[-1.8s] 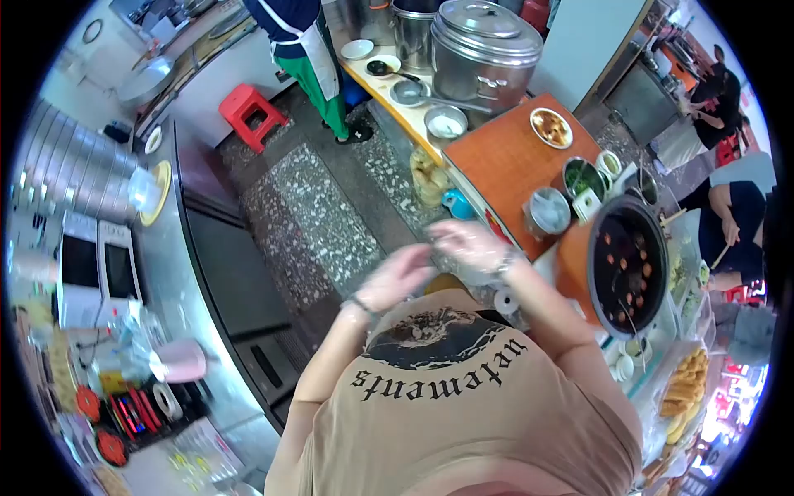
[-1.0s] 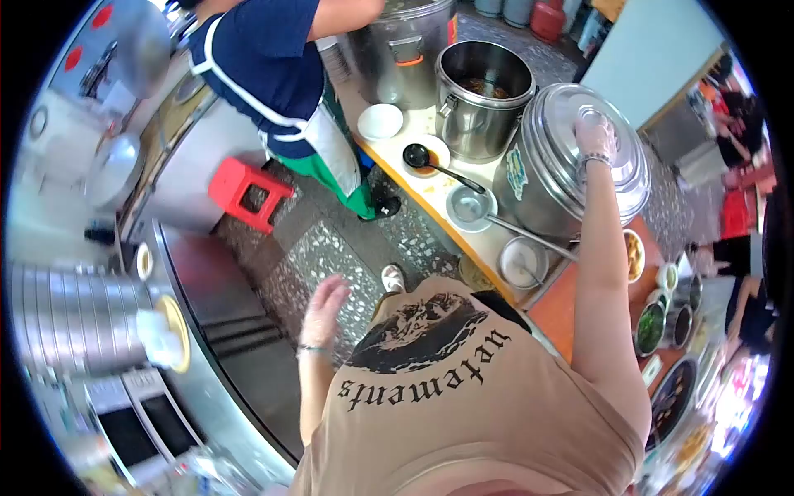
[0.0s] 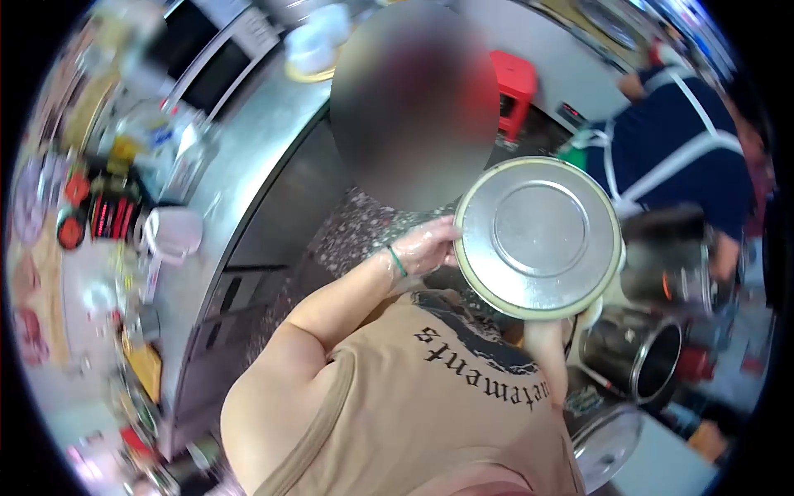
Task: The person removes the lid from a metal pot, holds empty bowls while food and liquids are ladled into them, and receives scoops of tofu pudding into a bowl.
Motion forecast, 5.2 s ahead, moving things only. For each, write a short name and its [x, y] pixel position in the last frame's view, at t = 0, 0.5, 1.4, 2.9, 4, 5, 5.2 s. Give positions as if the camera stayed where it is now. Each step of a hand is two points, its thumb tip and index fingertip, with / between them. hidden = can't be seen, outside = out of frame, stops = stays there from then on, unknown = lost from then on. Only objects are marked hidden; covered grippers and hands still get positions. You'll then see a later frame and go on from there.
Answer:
small round metal lid: [537, 237] [253, 147] hidden hidden [231, 161] stops
large round metal pot lid: [607, 449] [607, 449] [607, 449] [549, 491] [272, 168] [250, 110] [243, 117]
left hand: [463, 229]/[478, 224] [262, 182]/[255, 180] [504, 257]/[502, 253] [599, 461]/[585, 470] [208, 219]/[227, 200] [234, 146]/[241, 153] [258, 138]/[256, 135]
right hand: [552, 277]/[536, 253] [401, 152]/[395, 156] [583, 469]/[588, 474] [546, 495]/[556, 487] [330, 194]/[325, 188] [393, 251]/[391, 253] [444, 329]/[439, 325]

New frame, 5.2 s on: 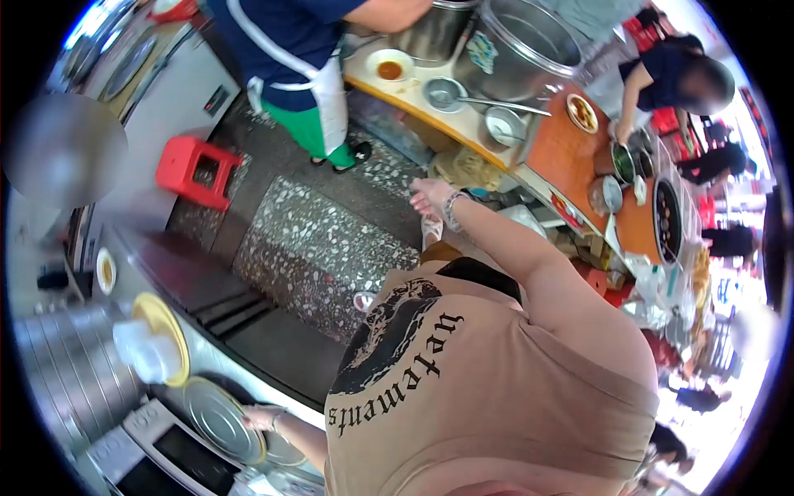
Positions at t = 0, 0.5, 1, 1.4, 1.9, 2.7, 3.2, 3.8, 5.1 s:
left hand: [243, 404]/[242, 408] [428, 111]/[417, 97] [483, 42]/[486, 43] outside outside [189, 72]/[195, 69] [219, 8]/[224, 9] outside outside
right hand: [414, 182]/[412, 190] [544, 119]/[543, 123] [582, 91]/[574, 93] [537, 18]/[533, 18] [492, 25]/[487, 28] [359, 153]/[370, 156] [289, 139]/[294, 147] [251, 9]/[257, 11] outside

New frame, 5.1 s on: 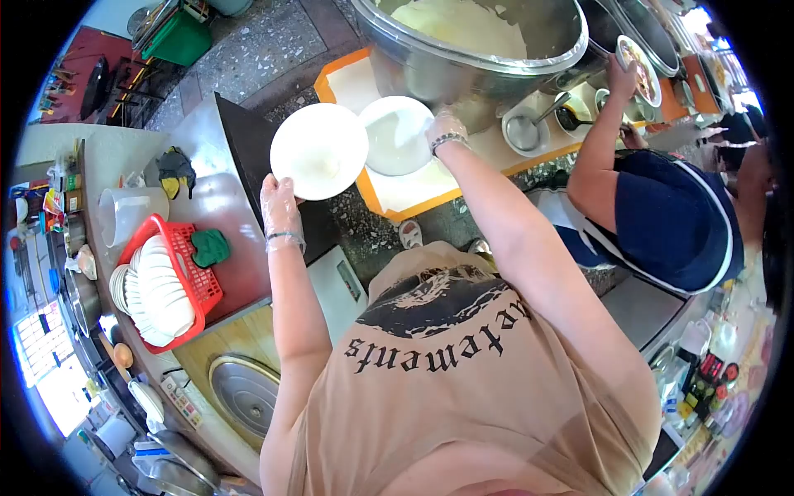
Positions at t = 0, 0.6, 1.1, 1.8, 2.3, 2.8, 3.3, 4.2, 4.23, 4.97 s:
white bowl: [319, 150] [379, 138] [397, 138] [397, 138] [397, 138] hidden hidden hidden hidden hidden
white bowl: [397, 135] [491, 166] [609, 213] [694, 270] [717, 247] [717, 196] [699, 156] [664, 120] stops
left hand: [288, 180]/[293, 175] [346, 155]/[350, 154] [577, 202]/[570, 181] [694, 263]/[686, 262] [717, 246]/[712, 243] [717, 202]/[713, 198] [707, 172]/[696, 164] [675, 133]/[661, 128] stops
right hand: [432, 120]/[444, 118] [527, 178]/[523, 175] [630, 234]/[627, 227] [701, 302]/[695, 298] [718, 293]/[715, 291] [728, 204]/[725, 205] [680, 119]/[676, 116] [649, 102]/[645, 102] [649, 101]/[646, 101] [654, 111]/[650, 113]

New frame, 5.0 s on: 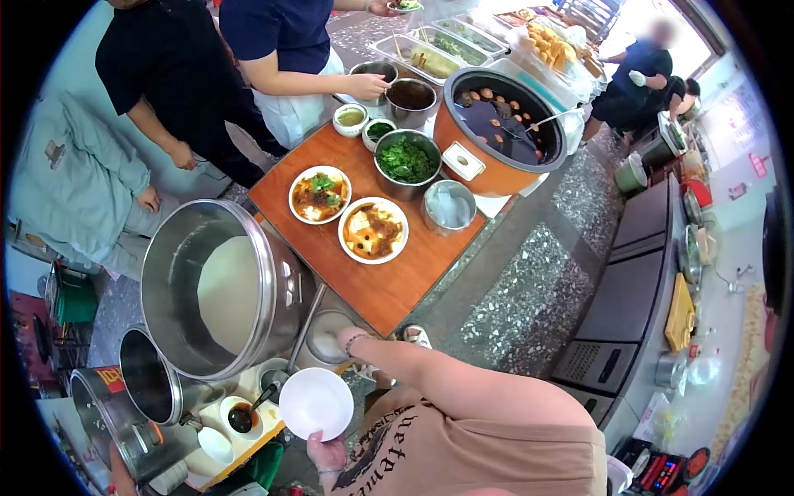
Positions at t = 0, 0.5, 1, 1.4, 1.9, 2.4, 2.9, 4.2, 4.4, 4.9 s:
white bowl: [315, 404] [318, 409] [325, 386] [327, 385] [321, 407] [301, 437] [267, 474] [241, 467] [244, 461] [237, 459]
small metal spoon: hidden [339, 335] [330, 360] [338, 383] [332, 346] [325, 343] stops
long-handled metal ladle: [301, 335] [301, 335] [301, 335] [301, 335] [301, 335] [288, 356] [289, 372] [221, 286] [208, 304] [217, 318]
left hand: [319, 433]/[311, 415] [334, 434]/[321, 418] [343, 412]/[330, 399] [348, 414]/[337, 396] [343, 434]/[332, 418] [316, 467]/[312, 451] outside/[271, 484] outside/[236, 478] outside/[237, 472] [233, 490]/[230, 467]
right hand: [341, 345]/[345, 345] [362, 340]/[363, 337] [362, 354]/[360, 356] [366, 373]/[368, 373] [361, 340]/[360, 339] [318, 312]/[311, 293] [326, 345]/[333, 324] [279, 284]/[271, 263] [258, 311]/[249, 296] [236, 316]/[248, 312]

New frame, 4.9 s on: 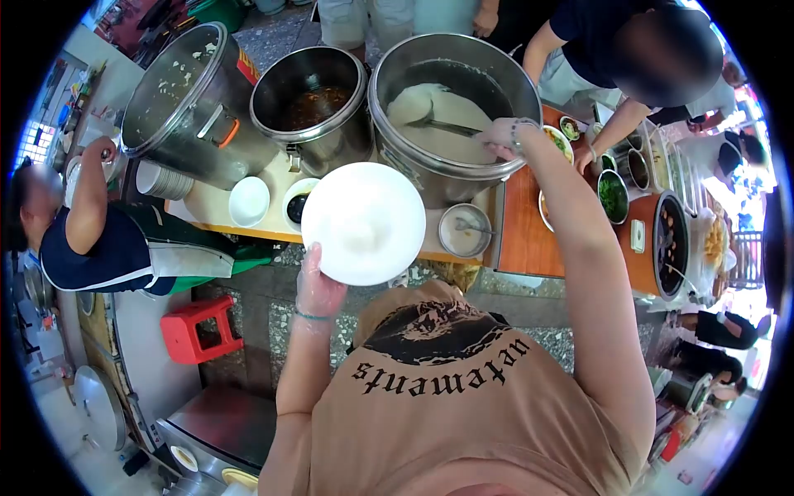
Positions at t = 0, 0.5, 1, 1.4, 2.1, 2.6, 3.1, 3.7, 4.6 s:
white bowl: [363, 223] [371, 179] [407, 114] [432, 98] [438, 103] [444, 105] [445, 107] stops
long-handled metal ladle: [455, 128] [468, 129] [538, 113] [550, 136] [564, 141] [572, 140] [567, 135] [563, 131] [555, 127]
left hand: [315, 243]/[332, 223] [317, 194]/[337, 179] [371, 116]/[385, 114] [397, 93]/[412, 96] [400, 99]/[417, 100] [405, 101]/[423, 103] [405, 106]/[423, 107] [406, 106]/[423, 106] [404, 110]/[420, 112]
right hand: [483, 145]/[494, 154] [527, 176]/[531, 189] [611, 189]/[609, 202] [619, 222]/[615, 230] [623, 240]/[618, 239] [626, 247]/[623, 242] [619, 251]/[618, 244] [609, 259]/[617, 247] [595, 228]/[590, 230]

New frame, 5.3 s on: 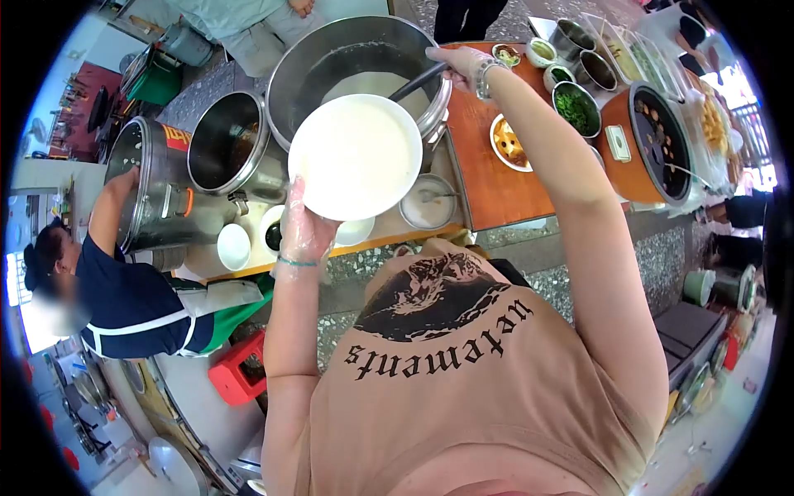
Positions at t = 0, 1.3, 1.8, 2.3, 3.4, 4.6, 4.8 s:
white bowl: [355, 156] [463, 150] [496, 146] [517, 133] [520, 125] [525, 115] [525, 115]
long-handled metal ladle: [418, 81] [369, 97] stops
bowl of tofu pudding with brown sauce: [511, 143] [506, 106] [484, 78] [501, 56] stops
left hand: [296, 172]/[321, 157] [412, 151]/[423, 147] [454, 143]/[462, 146] [486, 129]/[490, 134] [493, 112]/[497, 116] [485, 201]/[472, 185] [463, 229]/[456, 212]
right hand: [429, 60]/[437, 71] [545, 119]/[515, 117] [522, 89]/[493, 90] [549, 99]/[518, 100] [564, 131]/[540, 127] [547, 151]/[541, 149] [536, 165]/[532, 151]

